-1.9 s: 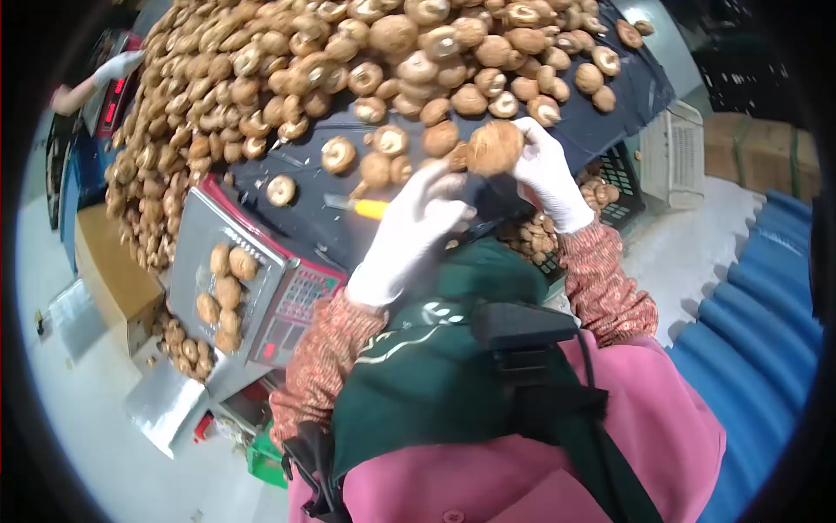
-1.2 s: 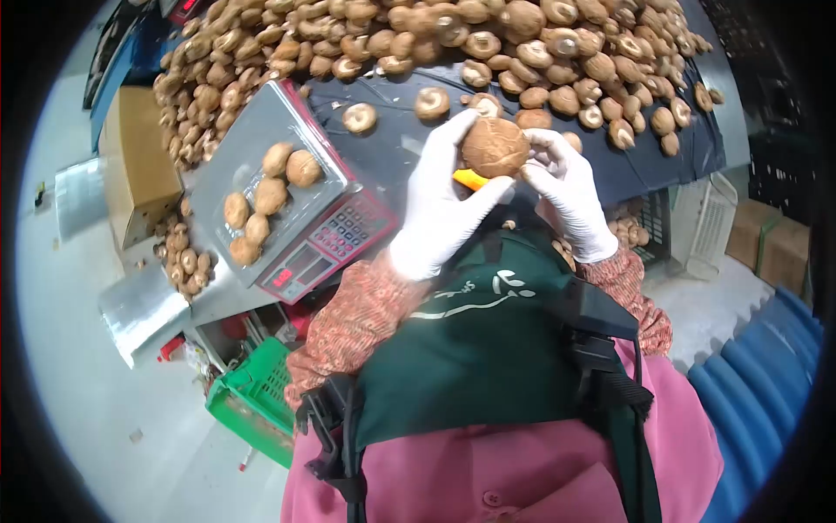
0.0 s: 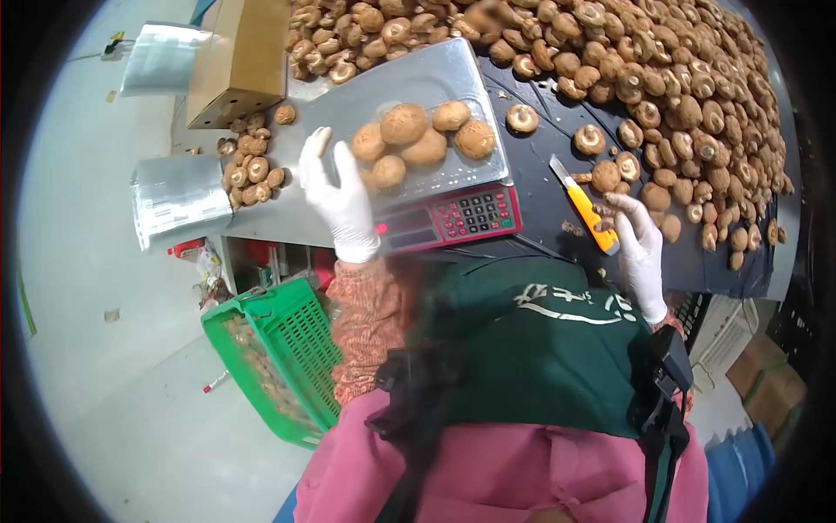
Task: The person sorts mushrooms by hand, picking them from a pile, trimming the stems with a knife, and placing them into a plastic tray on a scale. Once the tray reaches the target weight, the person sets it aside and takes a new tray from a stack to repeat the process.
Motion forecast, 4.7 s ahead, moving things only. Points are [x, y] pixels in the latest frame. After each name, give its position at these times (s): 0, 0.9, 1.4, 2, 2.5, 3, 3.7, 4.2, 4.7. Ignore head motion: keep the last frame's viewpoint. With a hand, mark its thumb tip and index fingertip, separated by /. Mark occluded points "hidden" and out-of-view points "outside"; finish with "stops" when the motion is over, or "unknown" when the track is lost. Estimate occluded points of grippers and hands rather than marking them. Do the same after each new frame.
brown shiitake mushroom: [589, 140] [593, 123] [575, 188] hidden hidden hidden hidden hidden hidden
brown shiitake mushroom: [670, 228] [670, 228] [670, 228] [671, 228] [651, 223] [589, 215] [590, 220] [655, 291] hidden
left hand: [341, 147]/[328, 133] [445, 189]/[446, 168] [577, 217]/[572, 169] [599, 259]/[607, 228] [612, 265]/[619, 211] [591, 248]/[588, 188] [594, 249]/[596, 193] [598, 241]/[600, 215] [588, 238]/[592, 220]
right hand: [616, 213]/[607, 198] [609, 134]/[599, 122] [613, 189]/[590, 187] [667, 238]/[689, 219] [681, 235]/[655, 220] [623, 227]/[593, 225] [614, 253]/[618, 237] [654, 301]/[664, 285] [655, 207]/[680, 187]

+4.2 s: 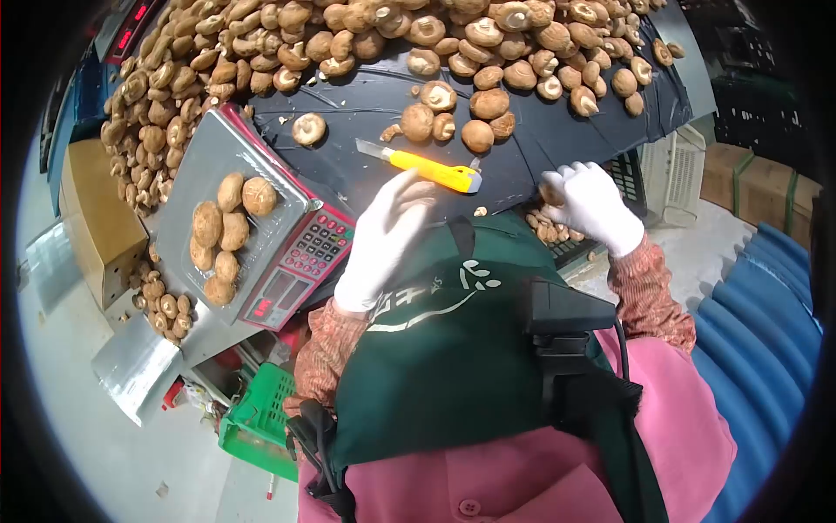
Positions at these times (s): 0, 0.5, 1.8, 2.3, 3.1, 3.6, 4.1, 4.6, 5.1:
brown shiitake mushroom: [489, 103] [492, 99] [451, 161] [428, 188] hidden hidden hidden hidden hidden
brown shiitake mushroom: [489, 77] [489, 77] [489, 77] [489, 77] [482, 89] [432, 149] hidden hidden hidden
small brown shiitake mushroom: [502, 124] [502, 124] [502, 124] [502, 124] [502, 124] [502, 124] [502, 124] [550, 143] hidden
left hand: [421, 206]/[417, 173] [412, 209]/[413, 182] [420, 211]/[417, 167] [420, 217]/[404, 170] [412, 212]/[413, 186] [410, 201]/[389, 161] [414, 202]/[413, 172] [410, 202]/[410, 177] [408, 208]/[410, 182]
right hand: [552, 206]/[553, 184] [486, 117]/[501, 78] [454, 188]/[464, 123] [441, 215]/[438, 162] [486, 87]/[477, 89] [466, 119]/[433, 129] [506, 150]/[516, 110] [567, 159]/[545, 121] [478, 148]/[471, 114]

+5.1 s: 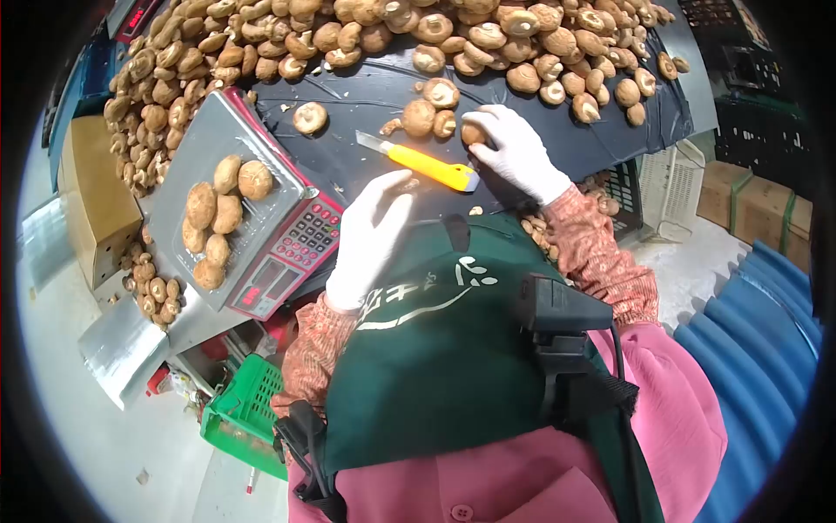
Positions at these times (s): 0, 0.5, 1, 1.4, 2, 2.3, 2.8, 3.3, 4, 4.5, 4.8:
brown shiitake mushroom: [474, 133] [430, 158] [262, 209] [250, 213] stops
brown shiitake mushroom: [418, 118] [418, 118] [418, 118] [418, 118] [428, 104] [417, 122] [533, 200] hidden hidden hidden hidden
brown shiitake mushroom: [522, 77] [522, 77] [522, 77] [522, 77] [522, 77] [522, 77] [522, 77] [519, 77] [523, 91] [446, 143] [487, 162]
left hand: [404, 200]/[408, 175] [424, 194]/[398, 141] [280, 218]/[239, 201] [257, 225]/[236, 215] [267, 236]/[241, 214] [359, 209]/[350, 174] [353, 207]/[349, 175] [373, 206]/[375, 181] [385, 197]/[388, 174] [447, 166]/[415, 114] [458, 182]/[449, 144]
right hand: [478, 147]/[473, 113] [449, 131]/[420, 162] [425, 144]/[409, 158] [471, 123]/[461, 118] [445, 89]/[423, 96] [439, 100]/[403, 113] [534, 207]/[532, 190] [524, 89]/[532, 61] [548, 89]/[517, 91] [454, 169]/[457, 113] [503, 183]/[495, 141]

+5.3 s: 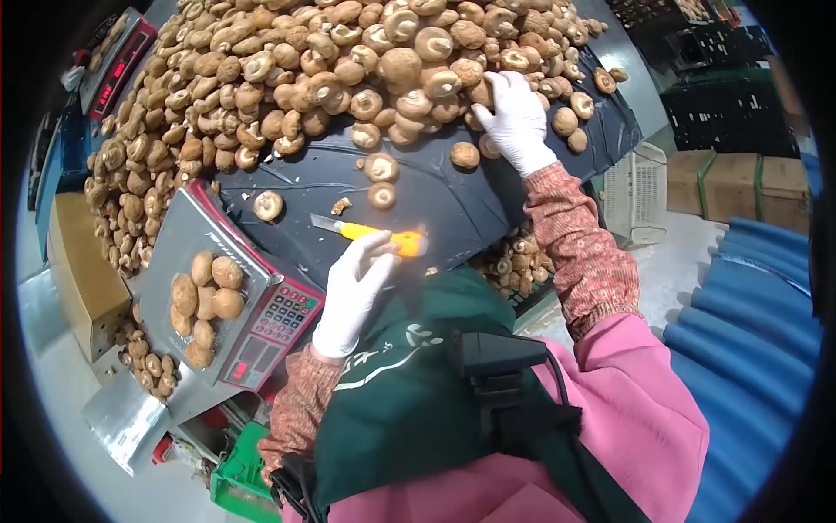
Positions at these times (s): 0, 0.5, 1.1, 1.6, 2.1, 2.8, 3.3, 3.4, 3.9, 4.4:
brown shiitake mushroom: [483, 93] [491, 116] [358, 245] [263, 313] [207, 334] [179, 342] [185, 315] stops
left hand: [388, 257]/[389, 236] [385, 252]/[386, 233] [349, 267]/[332, 245] [282, 330]/[253, 307] [233, 406]/[221, 399] [222, 364]/[193, 365] [220, 380]/[189, 374] [215, 388]/[193, 382] [186, 376]/[176, 366] [173, 351]/[154, 352]
right hand: [478, 106]/[489, 74] [520, 125]/[491, 108] [390, 257]/[363, 205] [297, 309]/[255, 299] [226, 333]/[192, 337] [180, 346]/[170, 347] [126, 314]/[117, 293] [141, 228]/[142, 209] [255, 212]/[255, 207] [263, 212]/[262, 200]

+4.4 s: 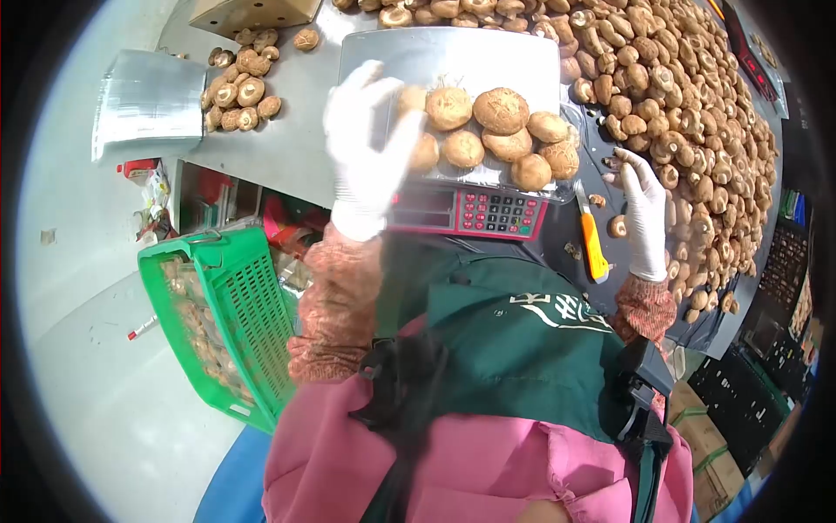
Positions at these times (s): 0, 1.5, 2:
clear plastic tray: [483, 139] [373, 17] [479, 127]
large brown shiitake mushroom: [500, 110] outside [494, 100]
brown shiitake mushroom: [530, 171] [427, 34] [523, 161]
brown shiitake mushroom: [448, 107] outside [444, 96]
left hand: [414, 116]/[396, 87] [276, 55]/[278, 52] [365, 134]/[355, 125]
right hand: [624, 166]/[615, 152] [486, 32]/[485, 25] [577, 171]/[574, 166]

